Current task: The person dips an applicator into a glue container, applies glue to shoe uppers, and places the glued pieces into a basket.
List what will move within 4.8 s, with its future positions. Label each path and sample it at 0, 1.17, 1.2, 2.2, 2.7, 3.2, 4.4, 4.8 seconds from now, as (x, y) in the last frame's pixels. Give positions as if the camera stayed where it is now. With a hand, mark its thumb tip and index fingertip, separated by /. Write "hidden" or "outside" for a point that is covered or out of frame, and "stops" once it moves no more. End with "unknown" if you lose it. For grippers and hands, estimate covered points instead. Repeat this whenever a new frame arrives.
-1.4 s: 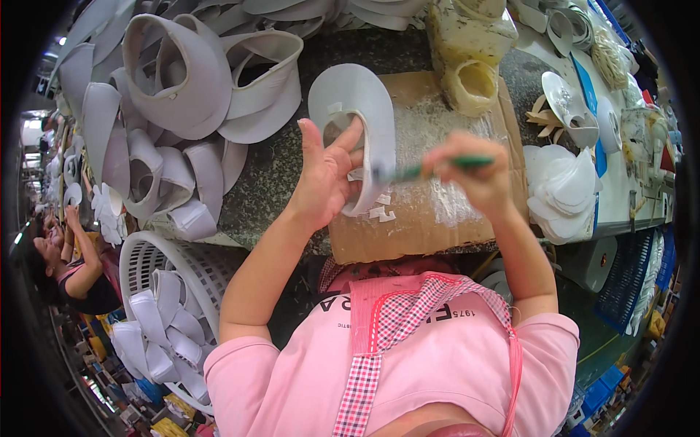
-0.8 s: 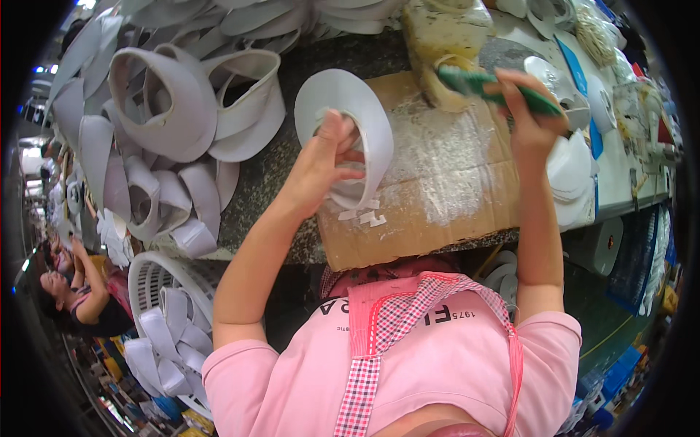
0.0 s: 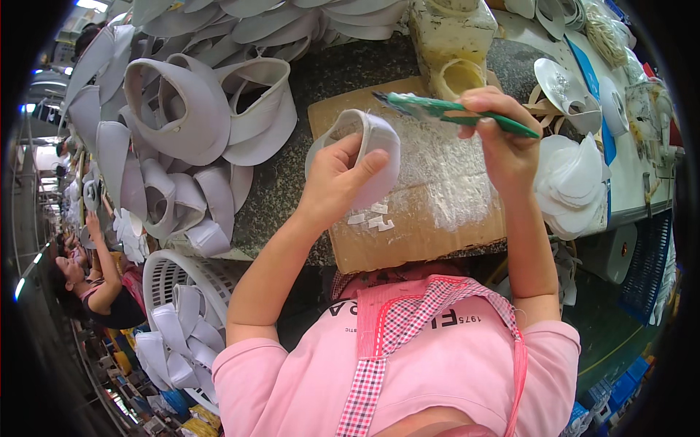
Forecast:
green glue brush: (454, 113) (457, 186) (449, 186) (444, 150) (417, 211) (433, 194) (399, 200) (410, 192)
white shoe upper: (359, 155) (370, 150) (370, 150) (366, 148) (365, 140) (372, 145) (355, 157) (370, 132)
left hand: (387, 156)/(386, 147) (322, 149)/(311, 162) (322, 160)/(312, 169) (317, 179)/(321, 171) (328, 177)/(330, 153) (342, 185)/(353, 156) (338, 203)/(337, 196) (350, 183)/(349, 178)
right hand: (480, 126)/(468, 107) (457, 200)/(454, 190) (451, 199)/(448, 189) (451, 156)/(438, 153) (422, 188)/(419, 183) (432, 164)/(427, 166) (398, 173)/(388, 176) (415, 163)/(407, 163)

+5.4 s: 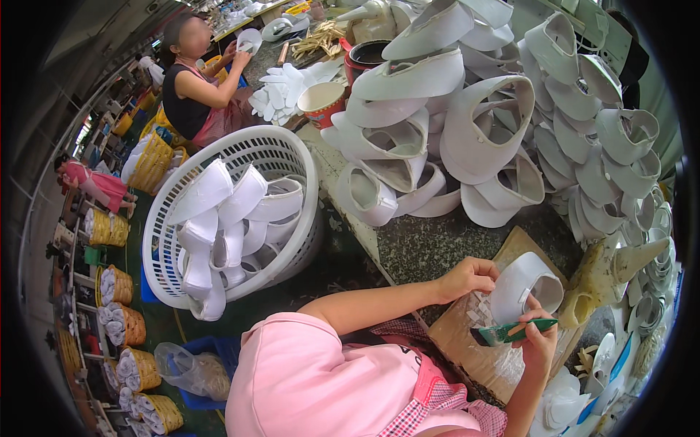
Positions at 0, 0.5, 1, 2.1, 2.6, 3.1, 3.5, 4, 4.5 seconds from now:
green glue brush: (512, 332) (509, 335) (504, 338) (603, 343) (548, 299) (553, 327) (560, 359) (540, 312) (534, 308)
white shoe upper: (525, 287) (523, 290) (518, 292) (551, 279) (554, 262) (559, 268) (558, 266) (533, 296) (506, 291)
left hand: (491, 289)/(499, 287) (497, 288)/(500, 288) (490, 289)/(495, 285) (532, 246)/(545, 246) (569, 236)/(572, 234) (549, 246)/(564, 250) (527, 283)/(546, 284) (491, 343)/(498, 335) (467, 324)/(482, 319)
right hand: (531, 323)/(524, 321) (529, 325)/(522, 322) (524, 329)/(517, 326) (599, 345)/(601, 340) (540, 306)/(544, 299) (569, 331)/(566, 320) (574, 364)/(574, 354) (550, 305)/(550, 303) (537, 306)/(539, 302)

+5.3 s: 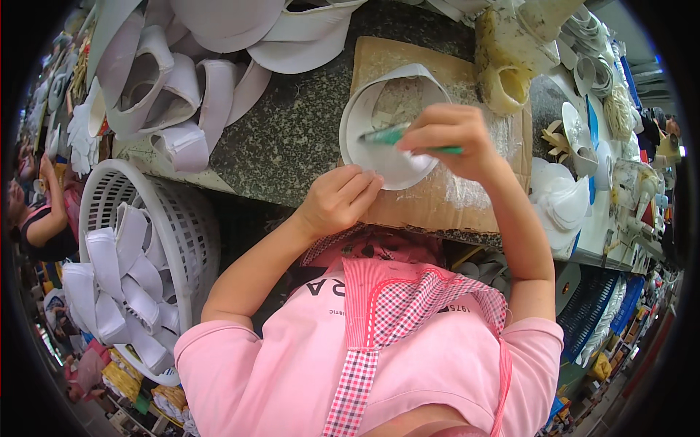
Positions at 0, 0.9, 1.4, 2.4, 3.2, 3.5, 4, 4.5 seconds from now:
green glue brush: (407, 140) (461, 197) (481, 171) (490, 173) (543, 182) (592, 191) (579, 165) (619, 215)
white shoe upper: (394, 126) (350, 56) (360, 20) hidden hidden hidden hidden hidden
white shoe upper: (579, 140) (579, 140) (579, 140) (579, 140) (579, 140) (579, 140) (575, 131) (631, 134)
left hand: (365, 196)/(377, 179) (318, 77)/(316, 74) outside unknown
right hand: (425, 158)/(416, 154) (487, 186)/(478, 178) (506, 168)/(500, 160) (511, 172)/(508, 162) (567, 184)/(564, 174) (610, 181)/(608, 170) (581, 150)/(579, 151) (644, 179)/(637, 172)

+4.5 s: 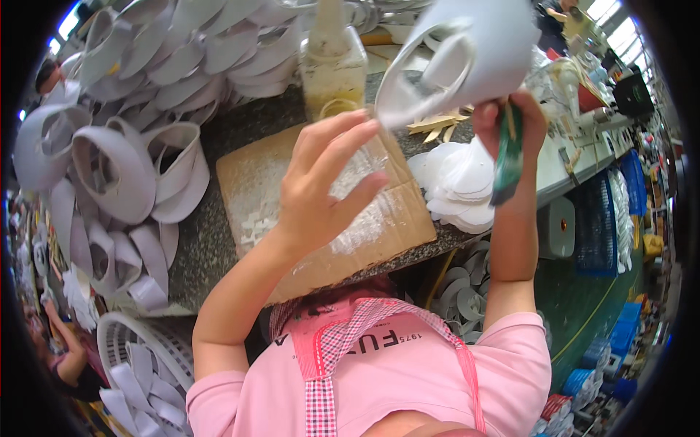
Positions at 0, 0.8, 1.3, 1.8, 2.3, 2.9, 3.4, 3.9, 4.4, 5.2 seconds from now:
green glue brush: (507, 151) (359, 113) (393, 129) (276, 172) (332, 173) (389, 138) (284, 209) (278, 194) (381, 102) (318, 213)
white shoe upper: (459, 60) (247, 235) (240, 209) (249, 219) (249, 218) (247, 193) (238, 195) (241, 189) (265, 178) (266, 207)
left hand: (379, 177)/(373, 133) (280, 271)/(254, 252) (265, 243)/(254, 230) (273, 258)/(265, 235) (251, 256)/(256, 241) (202, 188)/(267, 183) (172, 204)/(249, 177) (172, 199)/(244, 168) (261, 187)/(263, 198) (184, 191)/(277, 173)
right hand: (513, 88)/(497, 89) (360, 102)/(357, 99) (406, 113)/(401, 110) (286, 173)/(278, 170) (335, 161)/(329, 160) (404, 117)/(396, 113) (283, 212)/(274, 207) (289, 204)/(282, 196) (380, 103)/(377, 95) (336, 191)/(330, 186)

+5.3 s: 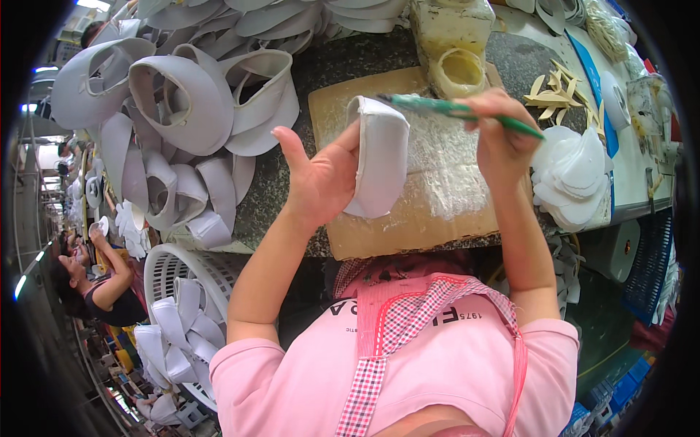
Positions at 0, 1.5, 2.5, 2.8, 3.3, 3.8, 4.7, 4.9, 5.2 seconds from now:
green glue brush: (457, 111) (396, 187) (415, 187) (419, 194) (418, 198) (488, 67) (408, 154) (412, 160) (480, 156)
white shoe upper: (376, 155) (379, 150) (382, 153) (376, 159) (367, 164) (298, 91) (358, 121) (368, 147) (348, 127)
left hand: (264, 129)/(381, 117) (335, 172)/(327, 158) (343, 191)/(323, 147) (349, 211)/(349, 165) (332, 190)/(354, 163) (255, 127)/(249, 108) (316, 108)/(329, 95) (320, 135)/(335, 121) (286, 132)/(312, 108)
right hand: (461, 138)/(458, 131) (418, 177)/(410, 173) (408, 166)/(405, 173) (427, 157)/(412, 164) (437, 157)/(418, 163) (491, 58)/(486, 53) (414, 161)/(408, 151) (416, 163)/(410, 156) (500, 128)/(484, 127)

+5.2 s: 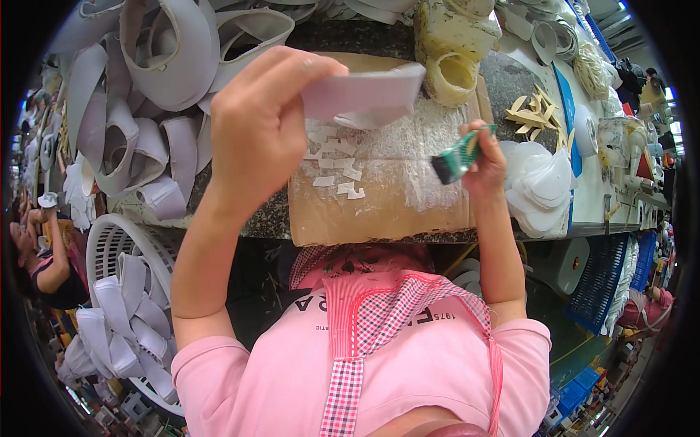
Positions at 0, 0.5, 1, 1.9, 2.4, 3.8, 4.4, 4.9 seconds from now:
green glue brush: (462, 154) (429, 119) (396, 115) (325, 155) (355, 155) (458, 136) stops
white shoe upper: (361, 95) (343, 117) (348, 124) (330, 143) (333, 142) hidden hidden (94, 327)
left hand: (288, 87)/(328, 66) (376, 200)/(376, 190) (361, 216)/(363, 203) (344, 218)/(345, 202) (337, 213)/(341, 203) unknown
right hand: (485, 132)/(470, 128) (442, 111)/(435, 105) (392, 109)/(391, 107) (346, 161)/(334, 155) (379, 161)/(366, 153) (483, 136)/(479, 120) (475, 136)/(479, 118) (485, 129)/(475, 116)

